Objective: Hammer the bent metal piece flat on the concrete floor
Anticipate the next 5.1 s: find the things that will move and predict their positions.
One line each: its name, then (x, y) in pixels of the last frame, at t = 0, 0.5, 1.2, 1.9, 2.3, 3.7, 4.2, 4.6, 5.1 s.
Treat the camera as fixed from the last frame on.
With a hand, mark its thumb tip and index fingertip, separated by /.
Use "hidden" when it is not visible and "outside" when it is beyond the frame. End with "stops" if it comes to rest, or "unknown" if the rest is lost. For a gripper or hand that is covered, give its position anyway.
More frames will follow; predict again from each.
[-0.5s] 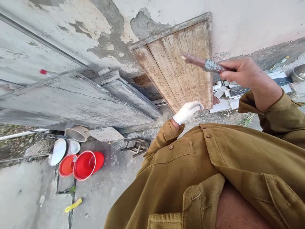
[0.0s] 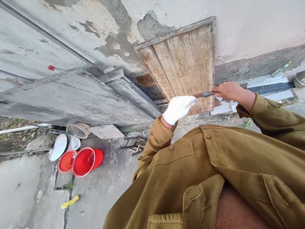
wire-wrapped wooden stick: (206, 94) (201, 105) (203, 117) (205, 118) (194, 116) (202, 132) (202, 119) (202, 126) (199, 119)
left hand: (192, 103)/(195, 103) (192, 101)/(194, 103) (193, 102)/(195, 104) (198, 116)/(200, 117) unknown
right hand: (214, 96)/(213, 94) (213, 106)/(206, 105) (212, 117)/(212, 118) (211, 117)/(212, 117) (200, 117)/(197, 117) (200, 128)/(200, 126) (204, 122)/(205, 121) (206, 129)/(205, 130) (202, 121)/(203, 120)

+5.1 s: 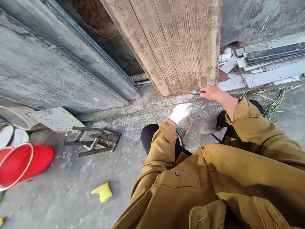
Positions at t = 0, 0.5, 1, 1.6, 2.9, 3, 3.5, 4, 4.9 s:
wire-wrapped wooden stick: (194, 92) (190, 88) (199, 116) (196, 86) (202, 117) (202, 118) (195, 79) (201, 119) (200, 119)
left hand: (191, 108)/(191, 108) (186, 107)/(187, 110) (191, 112)/(191, 113) (194, 109)/(193, 113) (192, 111)/(193, 113) (192, 110)/(193, 112) (195, 110)/(195, 113) (191, 108)/(191, 111) (185, 103)/(187, 105)
right hand: (200, 95)/(200, 95) (197, 90)/(198, 95) (205, 115)/(207, 115) (201, 90)/(203, 93) (207, 117)/(211, 115) (207, 118)/(211, 116) (197, 86)/(199, 90) (200, 113)/(203, 111) (207, 118)/(209, 118)

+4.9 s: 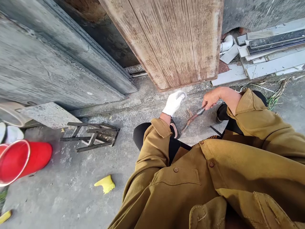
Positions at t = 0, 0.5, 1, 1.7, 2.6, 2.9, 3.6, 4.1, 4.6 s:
wire-wrapped wooden stick: (199, 113) (197, 82) (195, 108) hidden (202, 110) (194, 108) (203, 114) (194, 81) (199, 114)
left hand: (184, 96)/(186, 98) (194, 102)/(193, 106) (190, 101)/(191, 103) (192, 102)/(192, 104) (192, 102)/(192, 105) (188, 99)/(189, 101) (189, 100)/(190, 103) (197, 103)/(196, 107) (192, 103)/(191, 106)
right hand: (207, 111)/(208, 111) (203, 86)/(204, 86) (204, 108)/(204, 108) unknown

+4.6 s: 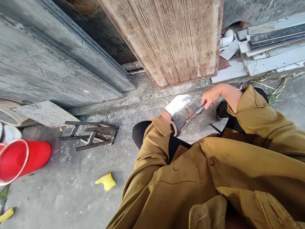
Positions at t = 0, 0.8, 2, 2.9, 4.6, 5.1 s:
wire-wrapped wooden stick: (198, 111) (199, 110) (194, 71) (196, 92) (196, 95) (207, 118)
left hand: (192, 100)/(190, 103) (183, 92)/(183, 96) (196, 101)/(194, 105) (197, 110)/(197, 114) (199, 110)/(198, 114) (202, 114)/(200, 115)
right hand: (207, 111)/(209, 109) (207, 108)/(209, 109) (201, 78)/(201, 82) (204, 99)/(206, 99) (203, 102)/(207, 102) (214, 117)/(215, 116)

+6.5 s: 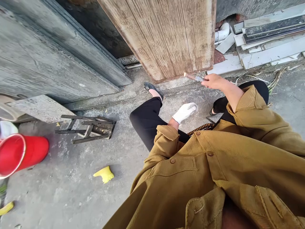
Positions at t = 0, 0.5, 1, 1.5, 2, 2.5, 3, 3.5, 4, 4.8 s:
wire-wrapped wooden stick: (196, 78) (198, 112) (198, 84) (197, 114) (198, 103) (192, 73) (203, 106) (193, 73) (201, 110) (200, 100)
left hand: (198, 105)/(196, 111) (193, 99)/(192, 101) unknown
right hand: (200, 84)/(202, 86) (206, 111)/(207, 110) (202, 89)/(205, 89) (205, 113)/(207, 111) (203, 104)/(205, 103) (195, 84)/(197, 86) (209, 106)/(211, 104) (198, 85)/(198, 87) (207, 109)/(208, 108) (206, 101)/(207, 101)

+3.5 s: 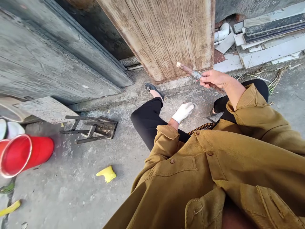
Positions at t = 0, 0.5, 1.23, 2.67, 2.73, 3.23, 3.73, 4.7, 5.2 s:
wire-wrapped wooden stick: (193, 73) (201, 110) (200, 99) (191, 97) (189, 84) (203, 104) (189, 79) (191, 74) (198, 95)
right hand: (197, 84)/(198, 87) (208, 108)/(209, 107) (206, 100)/(207, 100) (198, 100)/(200, 99) (194, 90)/(196, 92) (209, 103)/(210, 103) (193, 87)/(196, 89) (195, 83)/(197, 86) (206, 97)/(207, 97)

